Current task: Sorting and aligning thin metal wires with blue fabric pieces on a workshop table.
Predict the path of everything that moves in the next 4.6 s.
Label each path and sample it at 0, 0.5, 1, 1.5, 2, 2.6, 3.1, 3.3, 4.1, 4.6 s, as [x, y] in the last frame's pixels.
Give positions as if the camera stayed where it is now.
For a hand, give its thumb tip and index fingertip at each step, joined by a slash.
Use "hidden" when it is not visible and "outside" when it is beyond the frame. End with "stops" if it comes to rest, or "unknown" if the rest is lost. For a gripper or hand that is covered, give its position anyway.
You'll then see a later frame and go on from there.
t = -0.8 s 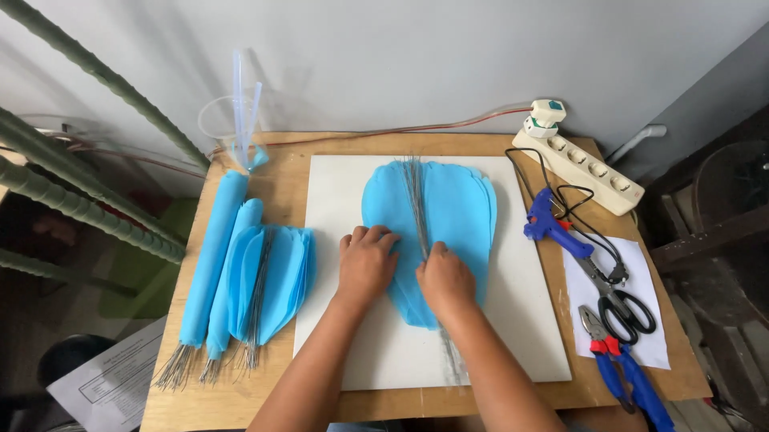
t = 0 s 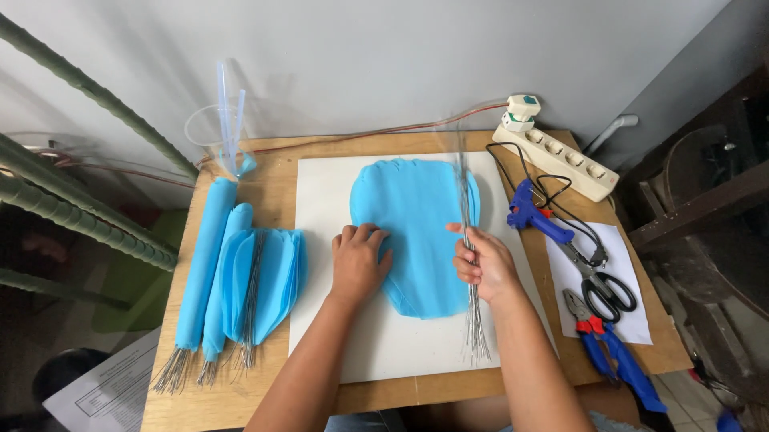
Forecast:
bundle of long thin metal wires: [467, 244] [392, 265] [390, 266] [399, 262] stops
single thin metal wire: hidden hidden hidden [423, 264] [507, 280] [456, 255] [449, 252] stops
single thin metal wire: hidden hidden hidden hidden hidden hidden [358, 232] [302, 172] [396, 280] [403, 302]
left hand: [387, 252]/[385, 237] [390, 249]/[387, 241] [379, 239]/[375, 235] [381, 251]/[378, 225] [387, 253]/[384, 235] [374, 238]/[370, 239] [346, 198]/[344, 203] [299, 163]/[302, 169] [385, 249]/[384, 252] [388, 264]/[383, 260]
right hand: [466, 228]/[448, 226] [387, 261]/[386, 253] [400, 259]/[398, 262] [422, 265]/[423, 268] [511, 286]/[505, 286] [454, 247]/[459, 246] [395, 273]/[393, 261] [410, 259]/[406, 251] [462, 397]/[453, 395] [466, 413]/[459, 405]

